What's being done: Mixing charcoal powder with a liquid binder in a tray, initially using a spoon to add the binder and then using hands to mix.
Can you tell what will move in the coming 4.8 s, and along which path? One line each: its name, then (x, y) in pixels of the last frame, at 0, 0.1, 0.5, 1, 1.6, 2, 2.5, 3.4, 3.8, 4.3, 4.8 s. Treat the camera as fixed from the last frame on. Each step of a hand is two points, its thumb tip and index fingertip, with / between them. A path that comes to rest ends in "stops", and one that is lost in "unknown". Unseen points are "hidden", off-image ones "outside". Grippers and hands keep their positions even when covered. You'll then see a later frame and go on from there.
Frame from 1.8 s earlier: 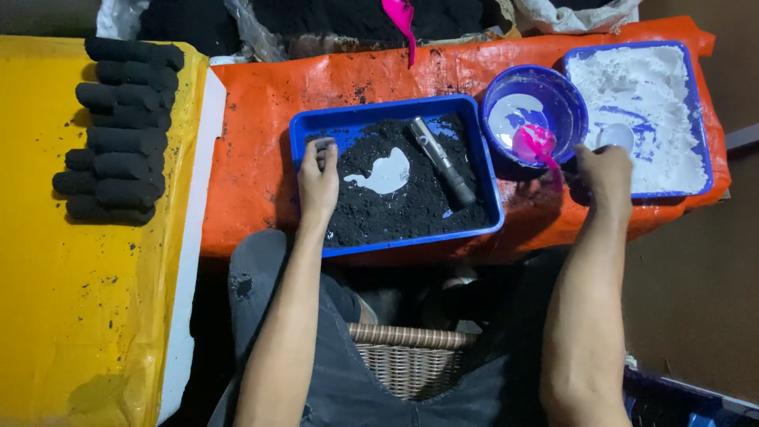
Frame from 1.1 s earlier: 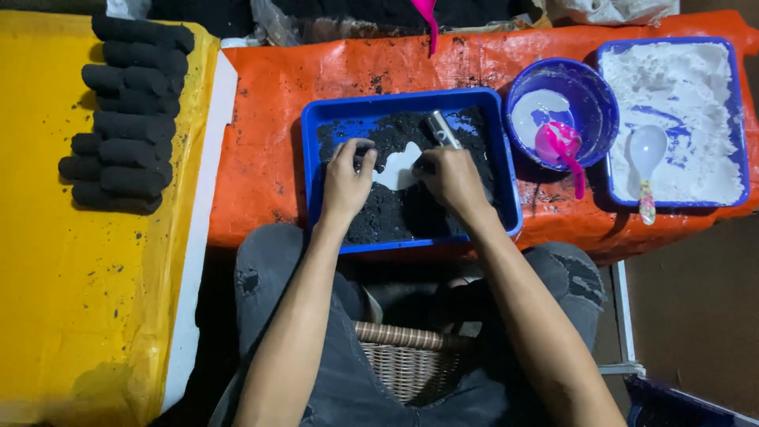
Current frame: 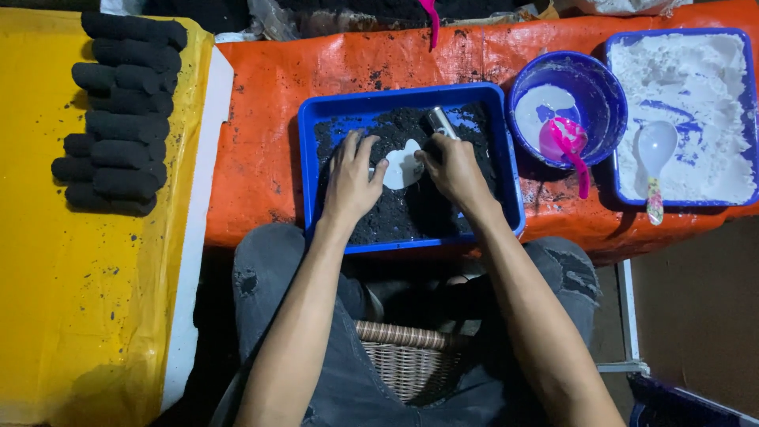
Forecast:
black charcoal powder mixture: (403, 190) (404, 189) (405, 188) (409, 183) (406, 179) (407, 179) (410, 178) (398, 177) stops
left hand: (386, 162)/(378, 138) (386, 162)/(378, 138) (390, 169)/(369, 139) (398, 188)/(400, 148) (396, 187)/(395, 162) (401, 178)/(392, 176) (408, 166)/(392, 164) (381, 159)/(373, 137) (382, 156)/(374, 134) (377, 149)/(365, 130) (376, 156)/(365, 135)
right hand: (420, 157)/(423, 150) (421, 161)/(424, 154) (430, 173)/(430, 160) (400, 188)/(418, 133) (407, 177)/(413, 158) (417, 155)/(424, 164) (419, 149)/(424, 159) (391, 159)/(401, 161) (393, 148)/(405, 154) (376, 196)/(378, 141) (382, 162)/(390, 156)

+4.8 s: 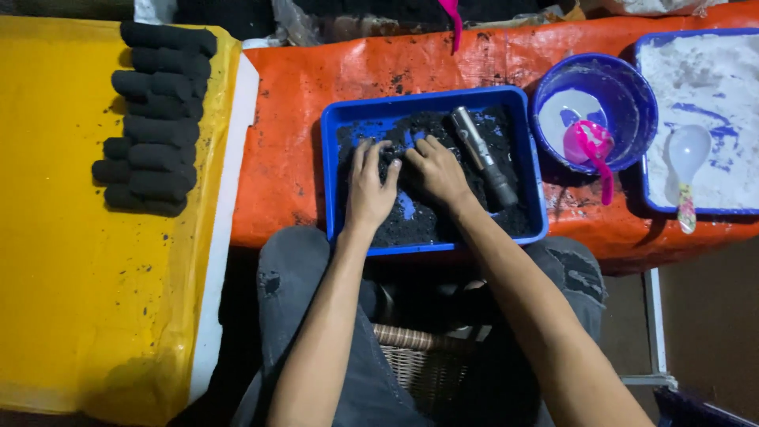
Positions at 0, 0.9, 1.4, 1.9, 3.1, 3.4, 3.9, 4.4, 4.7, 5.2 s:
metal cylinder mold with black end: (484, 157) (484, 157) (484, 157) (484, 157) (401, 119) (449, 116) stops
black charcoal powder mixture: (415, 180) (418, 174) (445, 180) (452, 180) (438, 182) (427, 182) stops
left hand: (400, 161)/(389, 140) (413, 162)/(380, 124) (447, 201)/(450, 149) (437, 171)/(446, 158) (434, 200)/(432, 163) (406, 164)/(383, 140) (402, 162)/(374, 139) (420, 174)/(416, 150) (419, 172)/(413, 149) (418, 179)/(416, 155)
right hand: (404, 167)/(412, 161) (415, 195)/(413, 153) (455, 160)/(457, 134) (463, 149)/(462, 136) (424, 128)/(417, 105) (451, 138)/(457, 122) (440, 162)/(461, 135) (418, 184)/(423, 166) (416, 172)/(422, 169) (428, 139)/(430, 143)

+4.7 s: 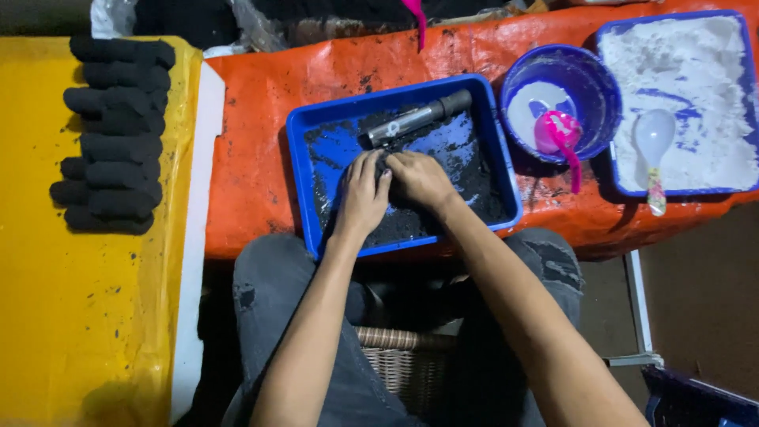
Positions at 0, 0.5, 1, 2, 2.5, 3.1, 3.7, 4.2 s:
black charcoal powder mixture: (397, 190) (398, 188) (396, 194) (399, 187) (399, 176) (388, 181) (378, 187) (380, 184)
left hand: (388, 174)/(381, 151) (388, 181)/(385, 156) (384, 183)/(386, 167) (376, 184)/(354, 158) (390, 217)/(365, 204) (366, 172)/(351, 160) (368, 164)/(349, 141) (370, 159)/(350, 137)
right hand: (387, 173)/(393, 170) (398, 140)/(400, 143) (408, 196)/(397, 168) (436, 180)/(441, 148) (404, 220)/(419, 205) (378, 209)/(409, 136) (361, 167)/(362, 163) (374, 174)/(374, 160)

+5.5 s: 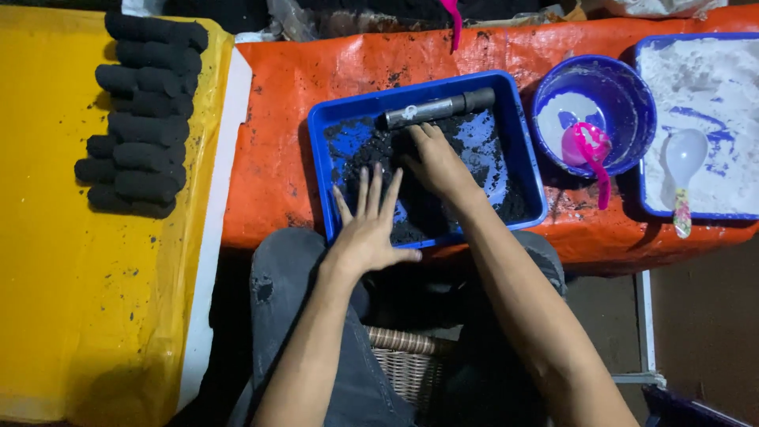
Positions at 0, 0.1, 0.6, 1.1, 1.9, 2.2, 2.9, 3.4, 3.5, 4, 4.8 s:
black charcoal powder mixture: (406, 178) (405, 172) (407, 170) (414, 174) (425, 179) stops
left hand: (420, 263)/(399, 170) (427, 271)/(417, 183) (417, 256)/(420, 234) (407, 179)/(397, 167) (414, 177)/(413, 151) (410, 173)/(409, 149) (408, 172)/(408, 149) (409, 172)/(407, 150) (408, 172)/(405, 148) (397, 184)/(390, 162) (394, 165)/(387, 156)
right hand: (405, 161)/(405, 129) (407, 167)/(410, 131) (434, 194)/(432, 172) (428, 156)/(438, 171) (437, 147)/(443, 152) (438, 171)/(440, 150) (440, 156)/(437, 145) (443, 139)/(455, 166) (442, 144)/(459, 174) (438, 190)/(444, 167) (458, 143)/(457, 149)

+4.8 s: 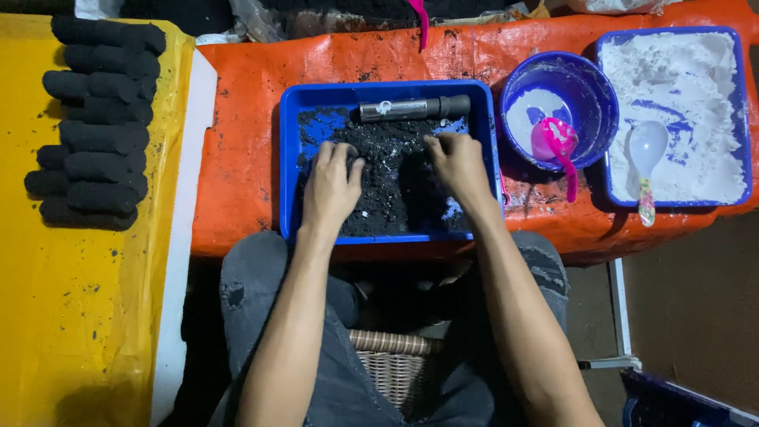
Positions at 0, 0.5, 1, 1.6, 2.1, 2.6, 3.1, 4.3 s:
black charcoal powder mixture: (391, 176) (372, 180) (363, 182) (380, 177) (385, 178) stops
left hand: (362, 165)/(356, 157) (352, 157)/(343, 131) (315, 157)/(319, 151) (323, 198)/(315, 172) (371, 187)/(369, 160) (371, 168)/(364, 180) (356, 157)/(349, 154) (357, 179)/(348, 177)
right hand: (426, 141)/(426, 147) (362, 187)/(351, 149) (380, 174)/(387, 173) (431, 187)/(442, 161) (405, 170)/(402, 170) (390, 164)/(381, 134) (390, 150)/(402, 164) (413, 151)/(417, 166)

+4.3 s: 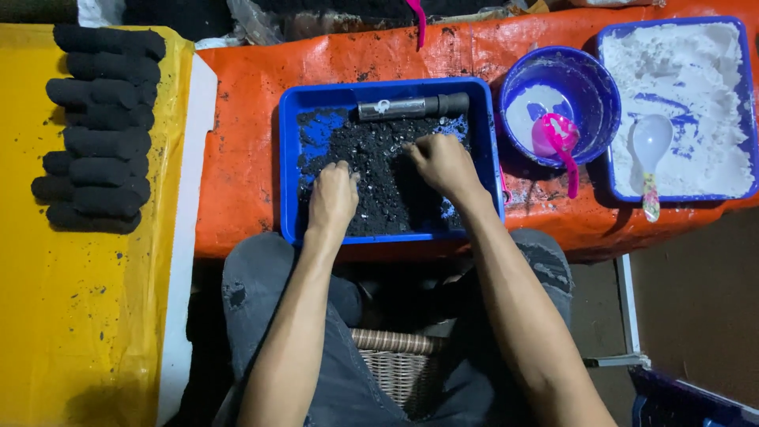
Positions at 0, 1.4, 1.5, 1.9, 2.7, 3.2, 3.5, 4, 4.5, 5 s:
black charcoal powder mixture: (385, 176) (372, 184) (372, 184) (373, 189) (404, 178) (404, 179) (407, 181) (405, 179) (400, 178) (371, 186)
left hand: (356, 179)/(348, 177) (359, 173)/(361, 157) (359, 171)/(360, 159) (366, 169)/(363, 175) (373, 169)/(373, 161) (380, 164)/(372, 161) (390, 165)/(391, 151) (397, 154)/(389, 152) (390, 133)/(367, 172) (370, 159)/(358, 161)
right hand: (411, 150)/(416, 165) (376, 182)/(368, 156) (375, 175)/(375, 166) (377, 176)/(382, 176) (455, 180)/(453, 150) (439, 177)/(447, 151) (429, 175)/(439, 146) (426, 170)/(432, 147) (427, 172)/(436, 142) (381, 193)/(374, 167)

